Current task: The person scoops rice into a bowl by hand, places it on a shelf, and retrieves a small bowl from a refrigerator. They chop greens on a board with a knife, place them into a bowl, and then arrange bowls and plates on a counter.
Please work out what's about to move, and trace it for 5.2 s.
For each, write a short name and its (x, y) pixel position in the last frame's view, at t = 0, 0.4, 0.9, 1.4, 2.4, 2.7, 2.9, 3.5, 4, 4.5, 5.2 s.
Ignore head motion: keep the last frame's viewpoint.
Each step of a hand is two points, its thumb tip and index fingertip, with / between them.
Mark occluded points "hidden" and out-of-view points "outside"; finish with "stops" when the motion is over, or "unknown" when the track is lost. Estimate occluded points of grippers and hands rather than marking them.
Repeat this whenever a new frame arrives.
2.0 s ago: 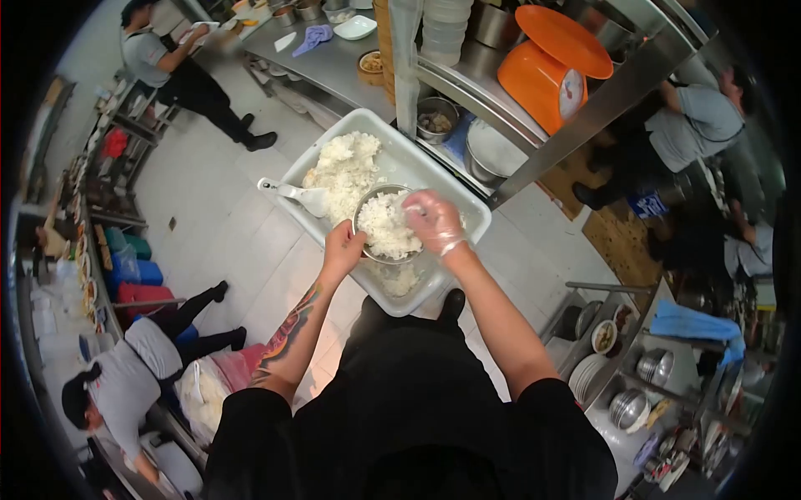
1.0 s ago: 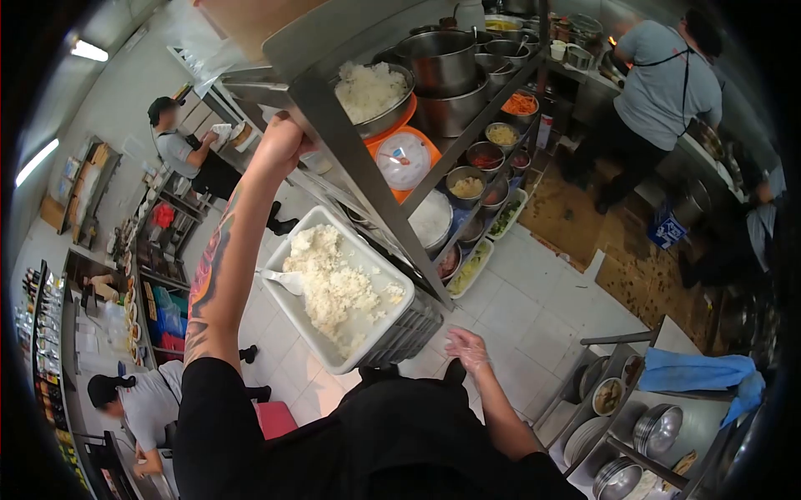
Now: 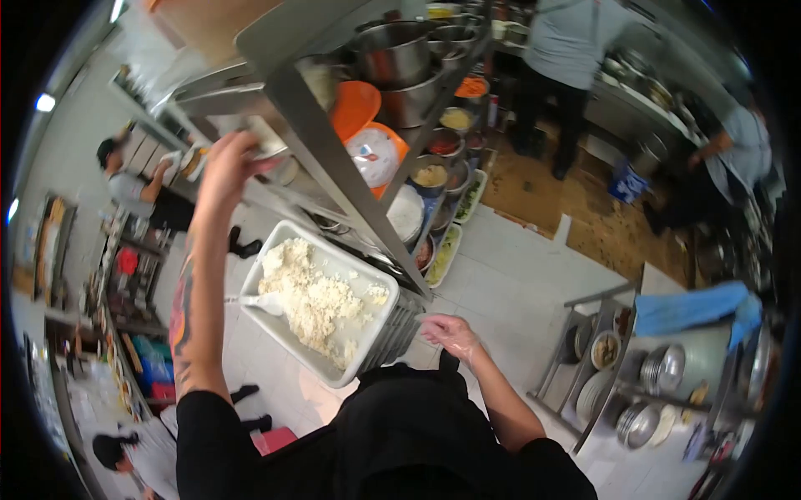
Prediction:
steel bowl of rice: (298, 102) (268, 274) (569, 451) (626, 459) (673, 400) stops
small steel mixing bowl: (640, 425) (640, 425) (640, 425) (640, 425) (640, 425) (640, 425) (640, 425) (640, 422) (640, 421) (616, 472) (642, 444)
left hand: (247, 131)/(260, 132) (236, 269)/(238, 267) (560, 447)/(568, 440) (613, 459)/(615, 456) (569, 424)/(565, 422) (377, 372)/(378, 371) (291, 322)/(293, 322) (300, 345)/(289, 330) (491, 451)/(501, 441) (613, 480)/(610, 477) (644, 452)/(640, 452)
right hand: (428, 320)/(422, 318) (459, 407)/(458, 408) (652, 452)/(648, 452) (685, 400)/(685, 395) (566, 401)/(564, 388) (505, 446)/(492, 426) (552, 404)/(549, 394) (650, 445)/(651, 448) (658, 434)/(664, 434) (662, 461)/(662, 455) (670, 444)/(675, 437)

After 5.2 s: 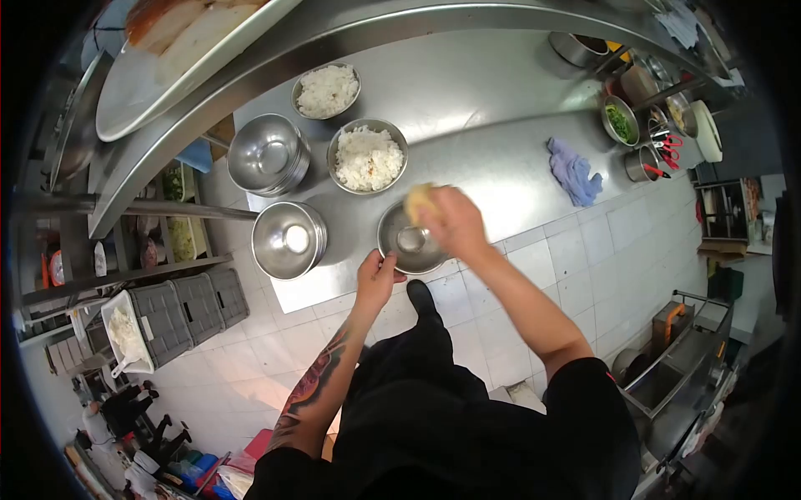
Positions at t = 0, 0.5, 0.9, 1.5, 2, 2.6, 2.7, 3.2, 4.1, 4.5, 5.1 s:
small steel mixing bowl: (413, 236) (392, 274) (228, 374) (192, 415) (180, 429) (105, 402) (103, 399) (86, 384) (93, 384) (87, 382) (76, 367)
yellow cloth: (421, 203) (428, 215) (434, 224) hidden hidden hidden hidden hidden hidden hidden hidden
left hand: (394, 251)/(398, 253) (355, 279)/(352, 281) (209, 394)/(212, 393) (242, 441)/(248, 442) (180, 436)/(184, 437) (104, 405)/(104, 404) (102, 403)/(102, 402) (85, 388)/(85, 387) (91, 392)/(92, 390) (82, 387)/(83, 387) (70, 370)/(70, 369)
right hand: (422, 212)/(426, 196) (427, 280)/(422, 273) (403, 319)/(405, 315) (108, 363)/(110, 364) (123, 364)/(125, 362) (64, 332)/(64, 329) (53, 321)/(52, 315) (46, 303)/(48, 299) (108, 377)/(110, 378) (117, 384)/(119, 384) (134, 402)/(135, 402)

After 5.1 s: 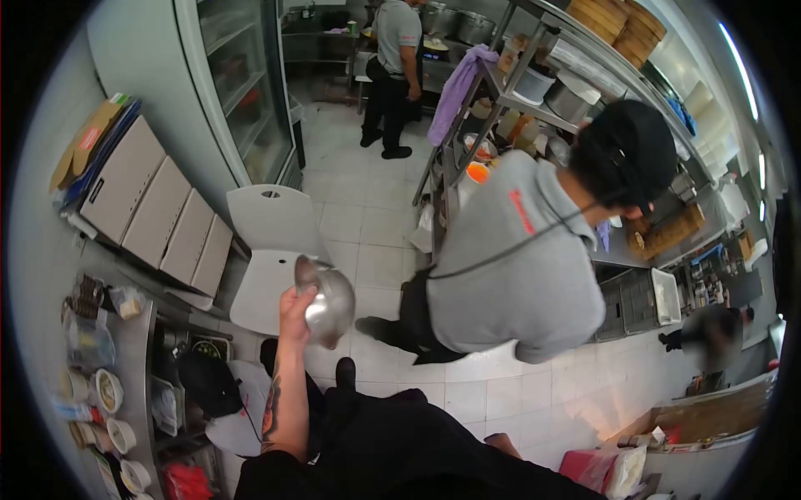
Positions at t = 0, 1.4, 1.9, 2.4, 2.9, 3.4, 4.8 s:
small steel mixing bowl: (325, 301) (305, 45) (298, 7) (326, 31) (391, 86) (398, 149) (254, 149)
glass refrigerator door: (244, 94) (244, 94) (228, 62) (258, 43) (285, 136) (267, 226) (271, 195)
left hand: (315, 288)/(321, 284) (290, 39)/(286, 41) (287, 10)/(285, 13) (322, 27)/(325, 30) (385, 83)/(378, 99) (404, 145)/(396, 156) (261, 152)/(263, 152)
right hand: (485, 443)/(484, 443) (366, 97)/(365, 98) (305, 68)/(300, 69) (315, 90)/(312, 96) (250, 136)/(242, 138) (218, 155)/(211, 158) (228, 144)/(224, 147)

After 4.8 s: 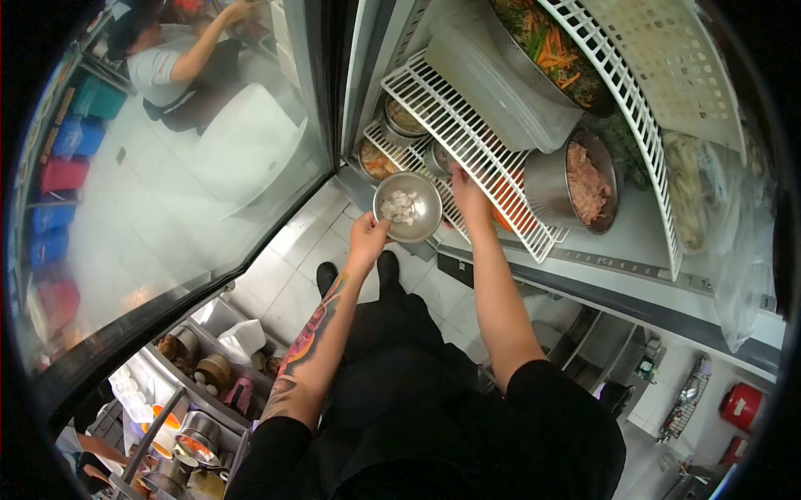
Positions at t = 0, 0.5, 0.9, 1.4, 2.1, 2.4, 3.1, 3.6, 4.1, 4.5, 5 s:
small steel mixing bowl: (407, 206) (412, 193) (416, 194) (412, 200) (345, 292) (340, 327) (471, 327) (309, 268) (111, 172) (34, 214) (35, 276)
glass refrigerator door: (182, 175) (182, 175) (182, 175) (182, 175) (182, 175) (170, 146) (468, 240) (441, 185) hidden hidden hidden
left hand: (390, 215)/(391, 219) (395, 204)/(395, 209) (400, 202)/(400, 207) (394, 211)/(397, 208) (167, 331)/(169, 317) (123, 335)/(130, 304) outside (380, 470)/(400, 465) (34, 272)/(25, 264) (76, 311)/(74, 315) (42, 323)/(45, 324)
right hand: (453, 167)/(452, 158) (447, 130)/(450, 121) (438, 165)/(439, 161) (440, 151)/(440, 147) (367, 277)/(366, 269) (358, 304)/(352, 295) (481, 315)/(480, 305) (438, 320)/(438, 309) (128, 131)/(139, 128) (34, 198)/(36, 198) (32, 270)/(34, 270)

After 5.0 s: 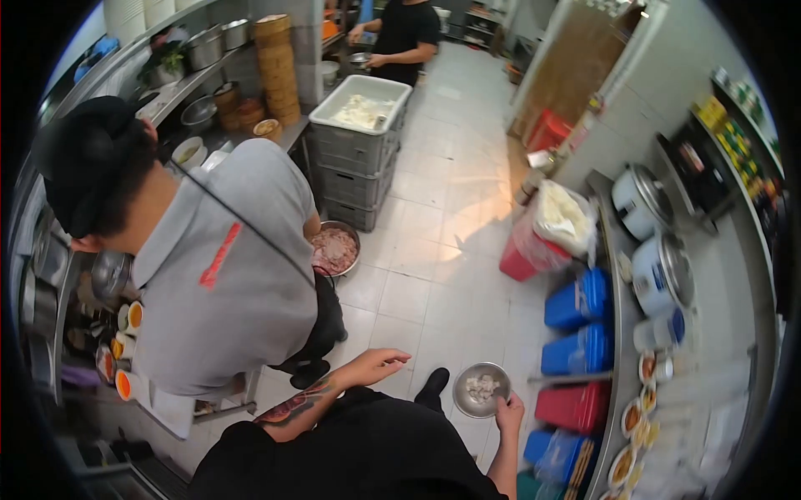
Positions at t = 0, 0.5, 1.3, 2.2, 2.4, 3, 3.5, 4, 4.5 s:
small steel mixing bowl: (482, 389) (406, 238) (275, 166) (252, 172) (251, 169) (244, 146) (244, 146) (249, 165) (374, 115)
bunch of leafy greens: hidden hidden hidden hidden hidden (172, 46) (230, 109) (296, 193) (346, 148)
left hand: (397, 364)/(402, 354) (378, 278)/(374, 273) (278, 180)/(275, 181) (250, 180)/(251, 188) (248, 178)/(252, 187) (239, 158)/(230, 171) (233, 118)/(236, 114) (301, 187)/(302, 188) (352, 142)/(355, 142)
right hand: (499, 392)/(497, 389) (420, 218)/(415, 221) (271, 92)/(271, 94) (166, 54)/(160, 56) (161, 49)/(157, 49) (177, 39)/(170, 41) (268, 96)/(252, 99) (258, 157)/(263, 158) (387, 114)/(384, 116)

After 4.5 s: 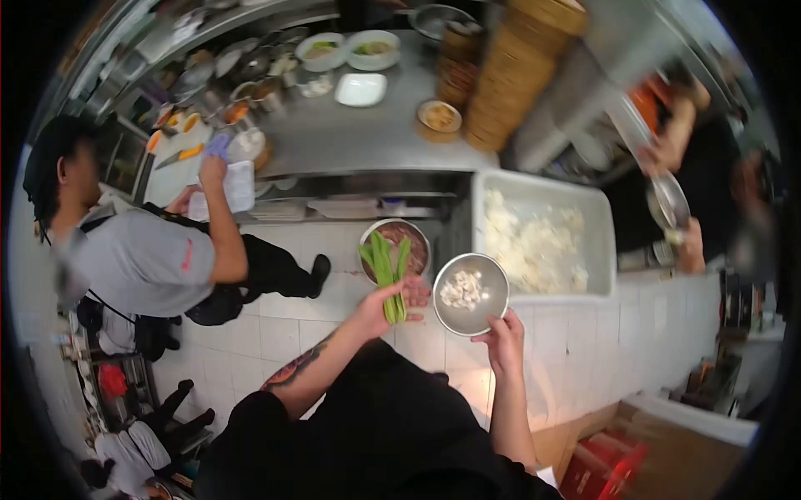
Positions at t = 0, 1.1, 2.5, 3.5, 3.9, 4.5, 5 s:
small steel mixing bowl: (471, 294) (679, 399) (732, 311) (736, 246) stops
bunch of leafy greens: (388, 272) (704, 349) (730, 296) (748, 244) stops
left hand: (400, 278)/(421, 276) (709, 347)/(703, 358) (729, 302)/(727, 303) (749, 249)/(748, 246) (749, 261)/(748, 259) (748, 252)/(749, 250) (747, 251)/(748, 250)
right hand: (493, 310)/(490, 305) (669, 413)/(668, 414) (732, 320)/(731, 321) (745, 259)/(745, 259) stops

